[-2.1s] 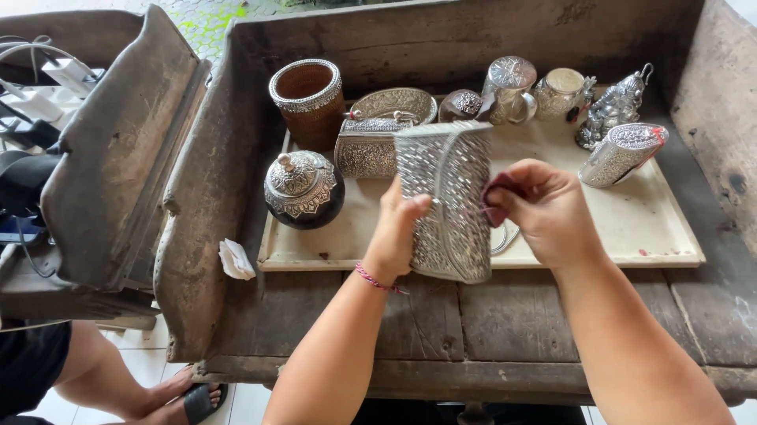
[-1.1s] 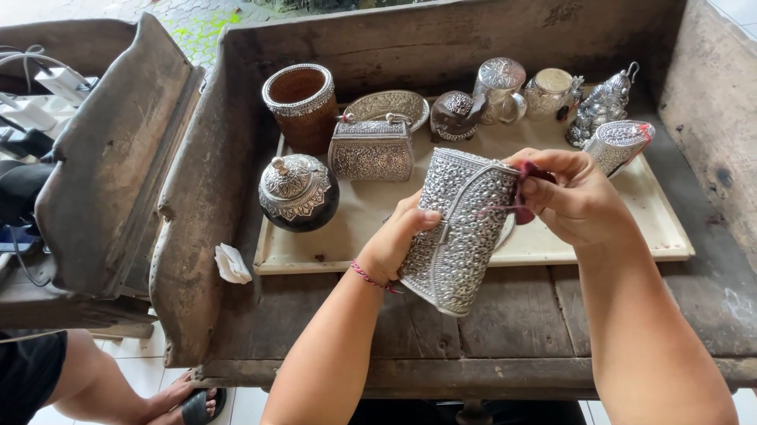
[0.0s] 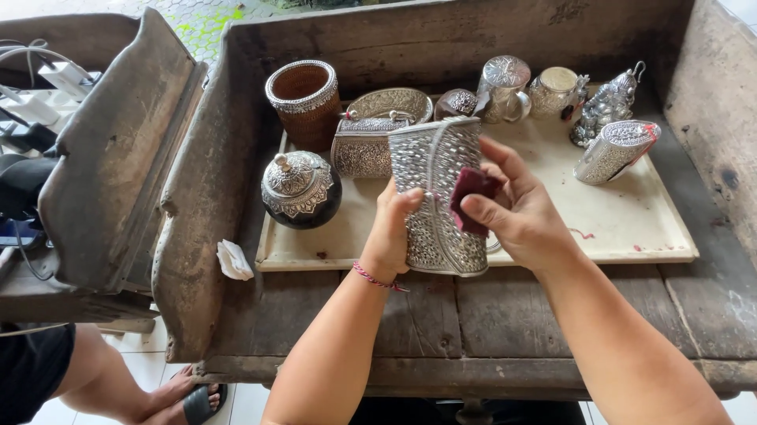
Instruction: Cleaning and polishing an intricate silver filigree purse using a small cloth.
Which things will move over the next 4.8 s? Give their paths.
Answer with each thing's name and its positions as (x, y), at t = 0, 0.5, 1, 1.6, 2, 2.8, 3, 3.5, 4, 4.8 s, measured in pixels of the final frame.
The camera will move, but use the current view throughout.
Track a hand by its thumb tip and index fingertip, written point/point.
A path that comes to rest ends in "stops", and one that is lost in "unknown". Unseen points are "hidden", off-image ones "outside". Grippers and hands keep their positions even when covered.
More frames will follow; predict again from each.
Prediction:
silver filigree clutch purse: (439, 198) (412, 177) (425, 182) (423, 179) (427, 182) (407, 174) (406, 172) (406, 173) (428, 182) (426, 184)
small maroon polishing cloth: (472, 198) (451, 190) (454, 224) (452, 211) (456, 189) (454, 218) (447, 217) (448, 217) (456, 197) (474, 215)
left hand: (416, 188)/(423, 165) (391, 173)/(394, 148) (417, 186)/(407, 151) (417, 181)/(406, 146) (423, 184)/(396, 137) (401, 178)/(375, 140) (402, 174)/(363, 135) (403, 176)/(366, 139) (420, 185)/(384, 144) (399, 184)/(405, 162)
right hand: (465, 206)/(477, 143) (452, 214)/(451, 194) (441, 241)/(445, 197) (442, 213)/(446, 196) (456, 188)/(455, 200) (449, 231)/(449, 188) (438, 224)/(445, 186) (431, 224)/(437, 193) (448, 193)/(453, 176) (468, 215)/(467, 173)

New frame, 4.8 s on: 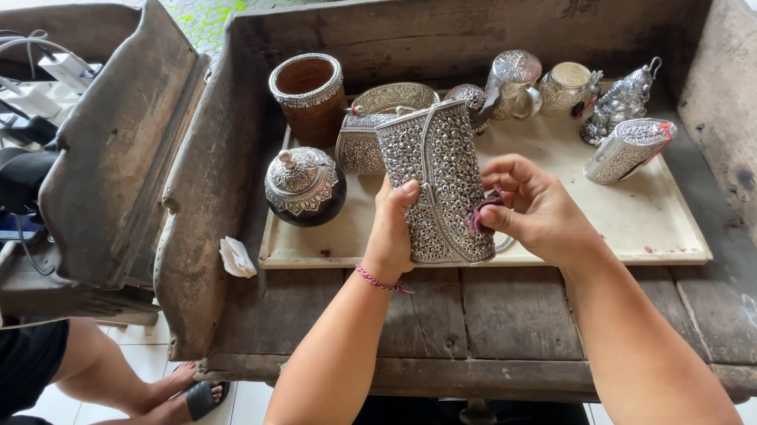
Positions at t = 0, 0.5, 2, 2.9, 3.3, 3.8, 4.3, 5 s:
silver filigree clutch purse: (435, 183) (434, 187) (449, 208) (459, 220) (465, 227) (475, 239) (473, 237) (462, 228)
small maroon polishing cloth: (485, 215) (488, 211) (478, 203) (481, 217) (492, 210) (500, 208) (507, 204) (507, 201)
left hand: (408, 183)/(414, 159) (407, 180)/(416, 147) (454, 245)/(466, 183) (460, 272)/(487, 208) (456, 279)/(491, 195) (460, 292)/(498, 229) (461, 282)/(498, 226) (448, 274)/(481, 218)
right hand: (478, 216)/(478, 172) (477, 206)/(486, 207) (463, 196)/(487, 203) (464, 220)/(516, 160) (476, 208)/(526, 153) (481, 207)/(528, 144) (490, 204)/(523, 148) (490, 214)/(514, 174)

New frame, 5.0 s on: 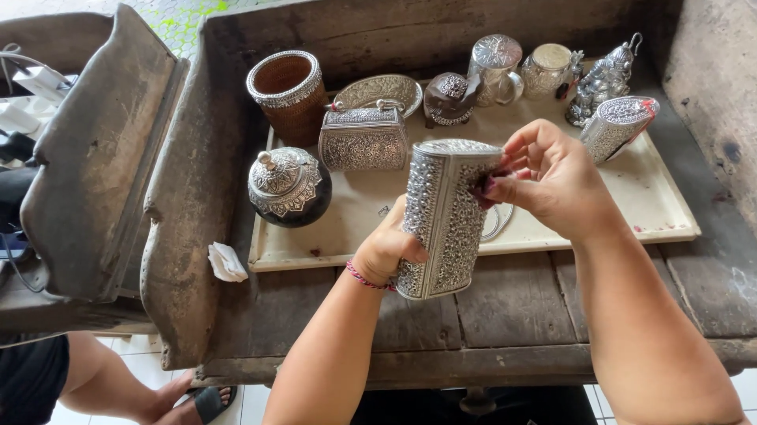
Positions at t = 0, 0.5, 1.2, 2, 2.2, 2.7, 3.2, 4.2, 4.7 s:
silver filigree clutch purse: (446, 218) (393, 186) (403, 190) (394, 186) (408, 189) (412, 192) (413, 196) (410, 193) (430, 185)
small maroon polishing cloth: (490, 188) (451, 231) (454, 229) (457, 231) (438, 243) (439, 238) (449, 203) (449, 186) (469, 183)
left hand: (434, 265)/(465, 206) (385, 206)/(397, 154) (394, 215)/(409, 169) (386, 211)/(409, 163) (401, 217)/(414, 171) (403, 216)/(416, 165) (407, 224)/(441, 178) (392, 218)/(413, 172) (427, 184)/(427, 170)
right hand: (473, 202)/(496, 160) (438, 234)/(448, 225) (448, 234)/(460, 170) (453, 254)/(453, 156) (426, 259)/(444, 152) (427, 252)/(453, 145) (444, 222)/(459, 198) (446, 204)/(456, 193) (452, 188)/(479, 152)

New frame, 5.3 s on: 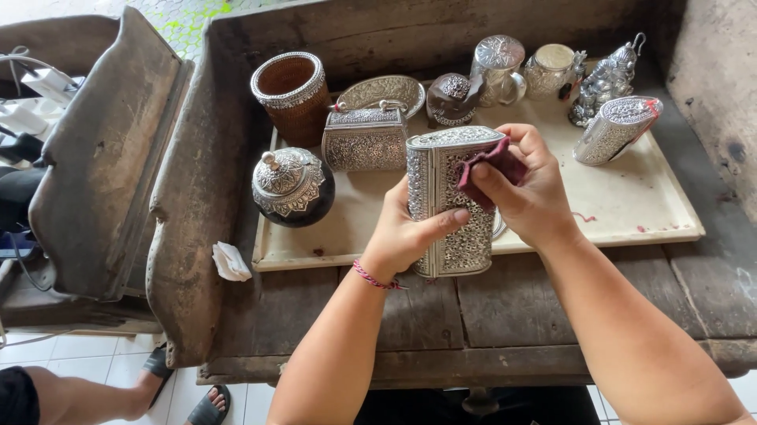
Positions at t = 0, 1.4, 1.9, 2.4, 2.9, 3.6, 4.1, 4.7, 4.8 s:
silver filigree clutch purse: (453, 201) (459, 203) (456, 202) (456, 202) (455, 201) (438, 195) (444, 195) (432, 189) (433, 188)
small maroon polishing cloth: (491, 171) (499, 173) (486, 179) (484, 183) (482, 183) (460, 170) (464, 198) stops
left hand: (471, 215)/(456, 176) (474, 222)/(458, 183) (473, 220)/(454, 187) (472, 220)/(454, 187) (469, 220)/(452, 187) (432, 186)/(434, 186) (436, 172)/(440, 183) (409, 172)/(419, 184) (411, 173)/(419, 186)
right hand: (476, 165)/(491, 134) (469, 190)/(482, 133) (461, 210)/(482, 133) (457, 211)/(480, 129) (455, 209)/(478, 131) (460, 192)/(463, 170) (442, 209)/(466, 149) (463, 212)/(470, 141) (460, 221)/(469, 137)

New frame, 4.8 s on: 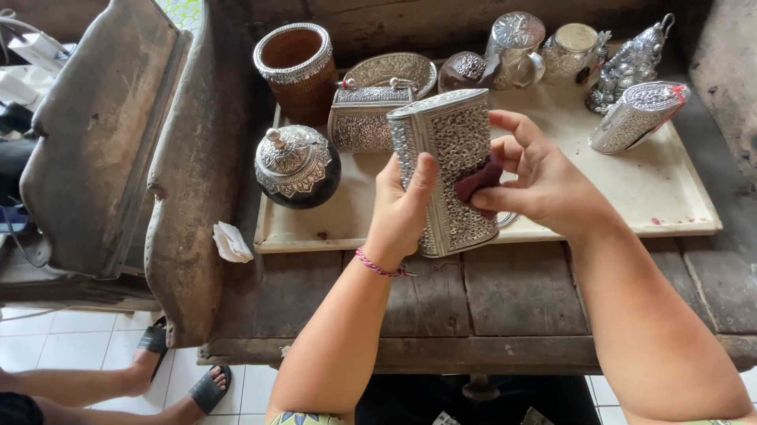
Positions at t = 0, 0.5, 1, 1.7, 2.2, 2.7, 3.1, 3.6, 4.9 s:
silver filigree clutch purse: (444, 172) (429, 164) (430, 164) (426, 161) (424, 159) (431, 164) (439, 170) (454, 184) (465, 200)
small maroon polishing cloth: (478, 183) (471, 189) (468, 193) (463, 210) (466, 207) (468, 189) (479, 168) (505, 146) (519, 173)
left hand: (421, 156)/(428, 170) (406, 149)/(421, 158) (414, 146)/(429, 143) (400, 150)/(411, 156) (401, 146)/(413, 151) (410, 152)/(423, 141) (416, 162)/(426, 161) (432, 173)/(441, 169) (449, 183)/(453, 183)
right hand: (470, 208)/(483, 119) (459, 212)/(469, 131) (459, 213)/(461, 133) (452, 241)/(441, 146) (458, 230)/(443, 143) (459, 208)/(450, 139) (467, 170)/(459, 137) (502, 135)/(493, 115) (511, 186)/(501, 143)

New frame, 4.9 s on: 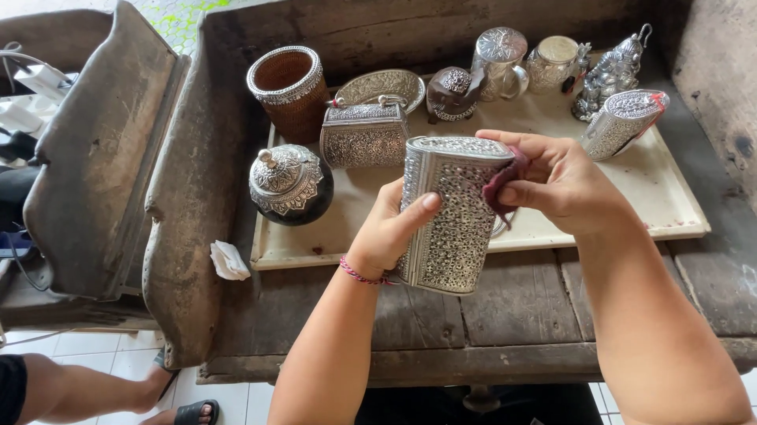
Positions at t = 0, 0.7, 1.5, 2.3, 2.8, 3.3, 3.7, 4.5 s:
silver filigree clutch purse: (452, 214) (447, 201) (437, 193) (432, 188) (424, 183) (412, 178) (435, 190) (451, 198)
small maroon polishing cloth: (504, 185) (479, 181) (474, 199) (456, 207) (445, 211) (438, 222) (468, 187) (486, 182)
left hand: (436, 198)/(440, 197) (432, 179)/(436, 187) (415, 162)/(423, 176) (424, 169)/(424, 167) (408, 163)/(413, 165) (389, 149)/(403, 154) (419, 164)/(426, 163) (447, 186)/(443, 189)
right hand: (497, 199)/(485, 157) (464, 211)/(470, 178) (456, 219)/(446, 171) (433, 227)/(437, 168) (416, 235)/(435, 152) (414, 251)/(435, 157) (453, 198)/(457, 136) (466, 197)/(480, 102)

